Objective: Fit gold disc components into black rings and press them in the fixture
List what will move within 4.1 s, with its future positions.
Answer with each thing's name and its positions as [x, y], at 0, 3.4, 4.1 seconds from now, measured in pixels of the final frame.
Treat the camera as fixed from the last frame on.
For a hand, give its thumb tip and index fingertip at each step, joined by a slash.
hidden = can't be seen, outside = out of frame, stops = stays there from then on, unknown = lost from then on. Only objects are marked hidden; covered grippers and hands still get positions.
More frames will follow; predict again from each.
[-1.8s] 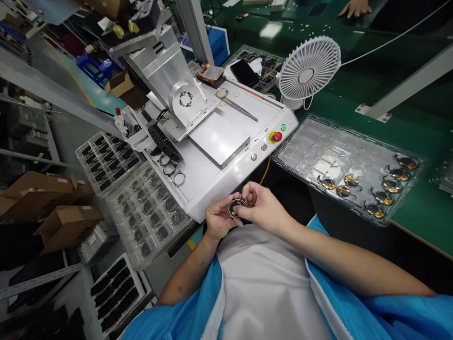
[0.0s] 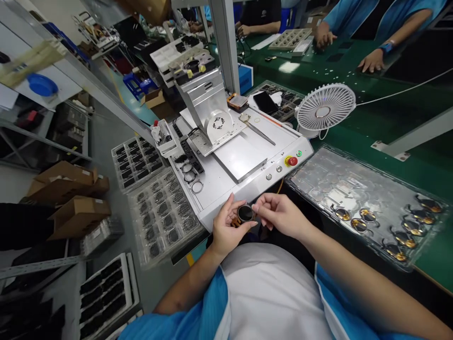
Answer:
black ring with gold disc component: [246, 213] [155, 184] hidden
black ring casing: [193, 66] [193, 66] [206, 10]
left hand: [255, 224]/[232, 193] [163, 181]/[164, 189] [147, 156]/[160, 151]
right hand: [249, 207]/[258, 212] [285, 137]/[289, 136] [214, 55]/[215, 40]

